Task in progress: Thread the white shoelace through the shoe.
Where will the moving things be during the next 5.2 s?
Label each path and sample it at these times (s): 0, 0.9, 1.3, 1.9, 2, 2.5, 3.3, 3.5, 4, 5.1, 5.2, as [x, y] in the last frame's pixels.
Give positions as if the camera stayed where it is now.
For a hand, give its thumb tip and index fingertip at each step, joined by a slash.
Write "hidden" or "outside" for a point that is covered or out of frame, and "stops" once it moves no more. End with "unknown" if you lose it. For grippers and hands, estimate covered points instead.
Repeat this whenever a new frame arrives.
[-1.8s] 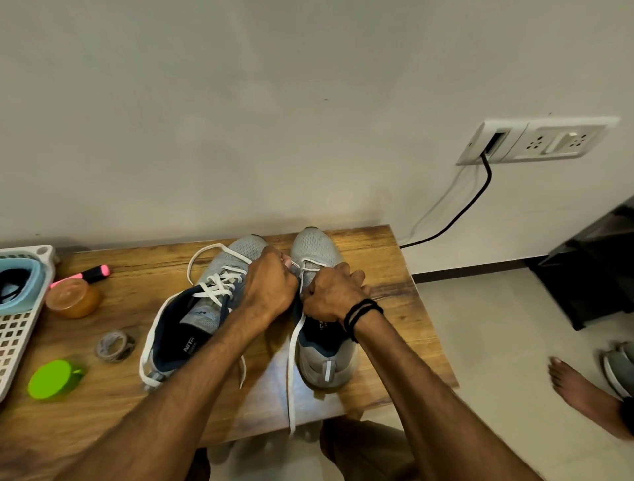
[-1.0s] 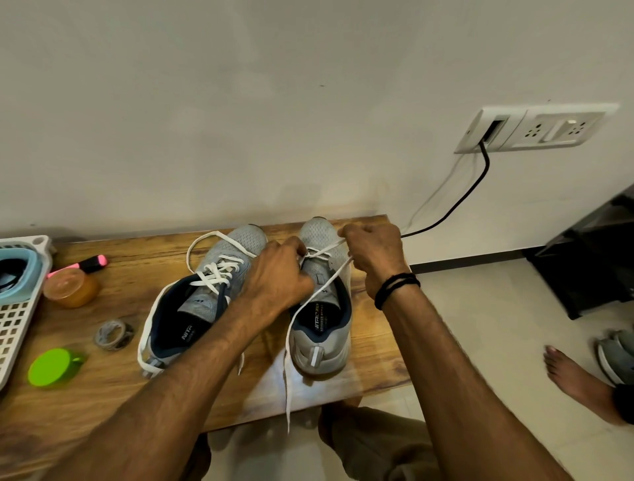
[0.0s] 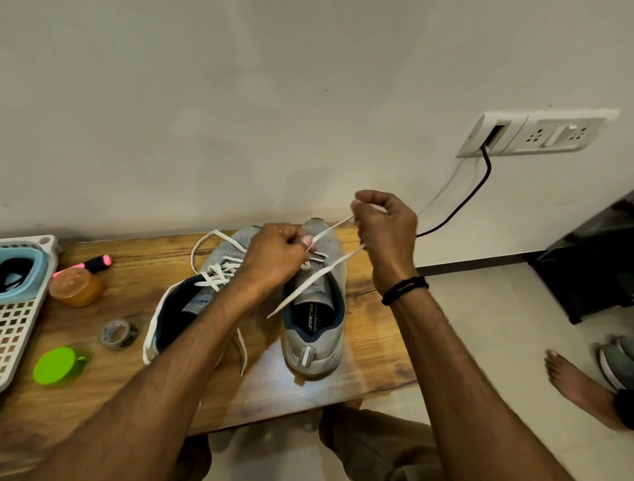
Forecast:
white shoelace: [335, 243] [324, 243] [312, 260] [311, 262] [315, 265] [315, 268] [295, 259] [296, 264] [323, 276] stops
left hand: [308, 236]/[315, 245] [325, 257]/[325, 268] [320, 225]/[318, 228] [305, 245]/[310, 234] [319, 245]/[321, 217] [323, 234]/[323, 223] [194, 168]/[204, 167] [257, 167]/[259, 168] [318, 262]/[317, 256] [321, 261]/[323, 261] [319, 260]/[322, 265]
right hand: [355, 204]/[356, 198] [348, 214]/[342, 211] [328, 225]/[321, 223] [335, 231]/[326, 229] [325, 235]/[324, 232] [325, 230]/[325, 233] [314, 271]/[329, 271] [320, 271]/[331, 267] [341, 276]/[333, 266] [338, 272]/[326, 266] [338, 272]/[326, 265]

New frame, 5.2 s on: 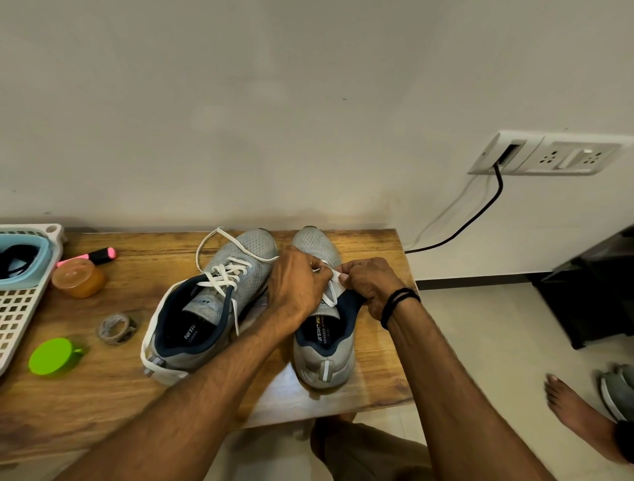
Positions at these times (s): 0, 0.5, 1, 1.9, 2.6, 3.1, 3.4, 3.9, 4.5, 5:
left hand: [324, 268]/[327, 273] [324, 267]/[317, 272] [325, 267]/[321, 276] [326, 271]/[320, 289] [321, 270]/[321, 266] [318, 275]/[317, 281] [324, 273]/[325, 270] [324, 268]/[320, 269] [331, 270]/[311, 261] [328, 268]/[321, 266]

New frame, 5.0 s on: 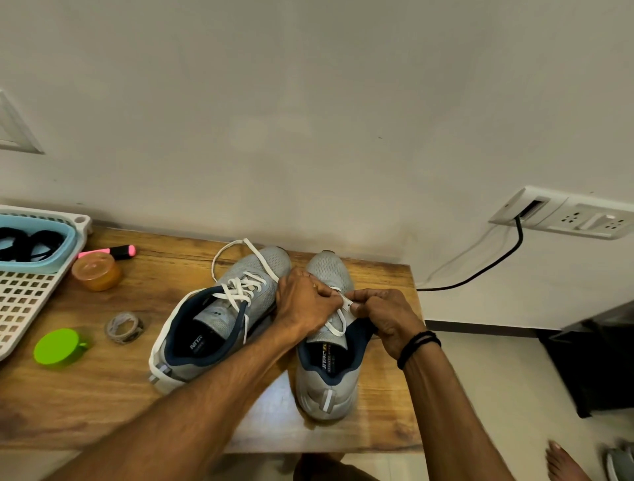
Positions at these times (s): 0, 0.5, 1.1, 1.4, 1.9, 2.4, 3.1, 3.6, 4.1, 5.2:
white shoelace: [340, 313] [339, 314] [340, 311] [342, 310] [344, 309] [343, 312] [342, 309] [350, 295] [339, 304] [368, 292]
left hand: [341, 296]/[335, 294] [337, 296]/[332, 299] [336, 293]/[330, 291] [335, 299]/[335, 295] [332, 287]/[332, 287] [339, 301]/[336, 292] [340, 299]/[335, 292] [324, 299]/[323, 273] [333, 300]/[325, 272] [314, 300]/[312, 281]
right hand: [353, 310]/[344, 299] [356, 313]/[344, 300] [356, 311]/[344, 297] [357, 311]/[343, 297] [350, 306]/[338, 297] [356, 313]/[345, 296] [345, 298]/[343, 301] [385, 295]/[391, 296] [338, 290]/[347, 302] [447, 288]/[451, 292]

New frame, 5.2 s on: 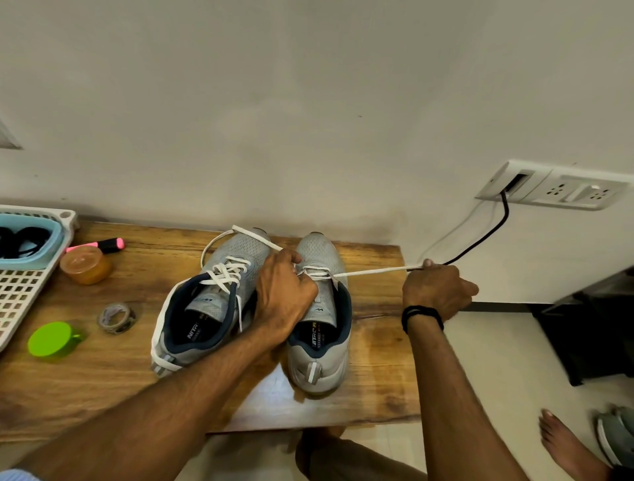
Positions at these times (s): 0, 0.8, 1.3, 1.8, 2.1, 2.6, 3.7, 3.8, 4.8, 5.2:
white shoelace: [357, 273] [341, 273] [356, 281] [338, 264] [340, 244] [324, 253] [315, 260] [315, 264] [301, 270] [302, 273]
left hand: [301, 282]/[300, 264] [305, 280]/[300, 262] [334, 244]/[349, 257] [346, 254]/[348, 277] [299, 225]/[303, 239] [302, 241]/[305, 254] [311, 240]/[292, 233] [317, 255]/[300, 254] [291, 282]/[294, 275] [296, 275]/[290, 276]
right hand: [433, 264]/[437, 268] [364, 269]/[363, 276] [354, 236]/[347, 225] [358, 230]/[354, 224] [380, 248]/[379, 253] [340, 241]/[340, 251] [318, 253]/[317, 248] [324, 257]/[321, 254] [311, 272]/[307, 279] [311, 270]/[310, 283]

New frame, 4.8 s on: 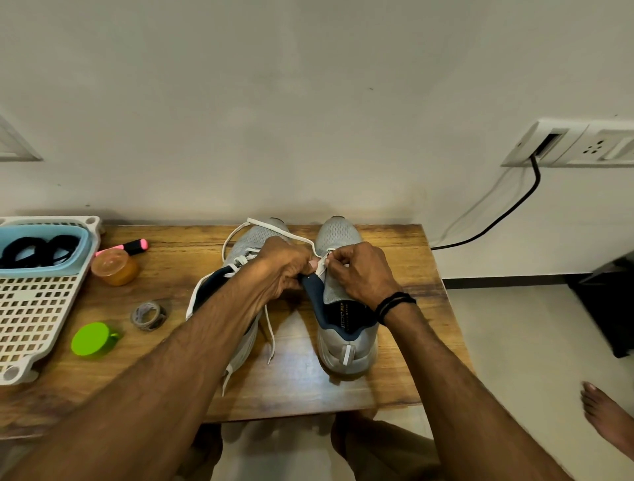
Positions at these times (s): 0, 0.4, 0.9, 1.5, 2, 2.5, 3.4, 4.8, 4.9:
white shoelace: [321, 257] [323, 259] [326, 262] [325, 258] [326, 258] [324, 259] [332, 261] [336, 253] [336, 254]
left hand: [312, 270]/[314, 262] [316, 262]/[310, 263] [318, 274]/[318, 267] [310, 261]/[312, 263] [314, 261]/[320, 259] [314, 264]/[323, 266] [315, 261]/[313, 272] [322, 254]/[323, 240] [322, 253]/[315, 253]
right hand: [332, 257]/[328, 266] [332, 256]/[331, 269] [331, 263]/[325, 263] [331, 260]/[327, 263] [329, 263]/[327, 266] [328, 263]/[325, 267] [333, 268]/[346, 244] [351, 273]/[401, 235] [351, 271]/[398, 238]

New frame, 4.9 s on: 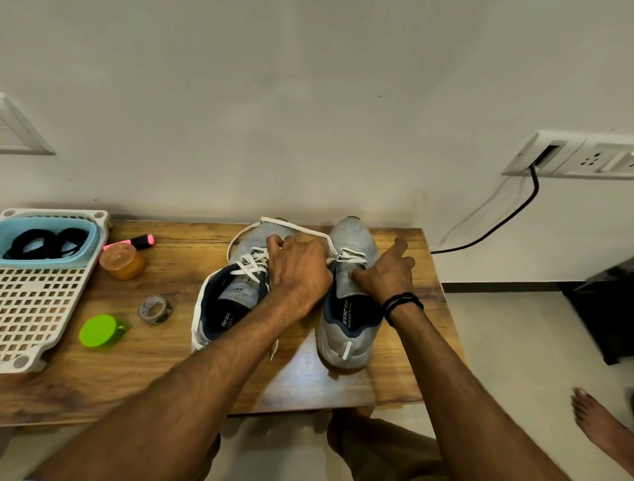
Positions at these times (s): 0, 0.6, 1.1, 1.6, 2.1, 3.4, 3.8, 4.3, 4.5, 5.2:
white shoelace: [340, 255] [339, 256] [330, 235] [326, 211] [329, 226] [334, 246] [337, 251] [311, 258] [311, 257] [328, 245]
left hand: [326, 254]/[319, 254] [338, 238]/[325, 253] [333, 190]/[343, 191] [316, 177]/[329, 173] [283, 153]/[303, 162] [357, 264]/[355, 255] [351, 271]/[340, 246] [355, 269]/[355, 245] [352, 267]/[349, 243] [352, 266]/[338, 248]
right hand: [354, 272]/[400, 242] [352, 272]/[380, 251] [328, 224]/[331, 215] [332, 220]/[330, 223] [361, 234]/[364, 243] [372, 277]/[369, 273] [370, 274]/[367, 271] [365, 273]/[360, 275] [363, 275]/[355, 276] [352, 270]/[356, 268]

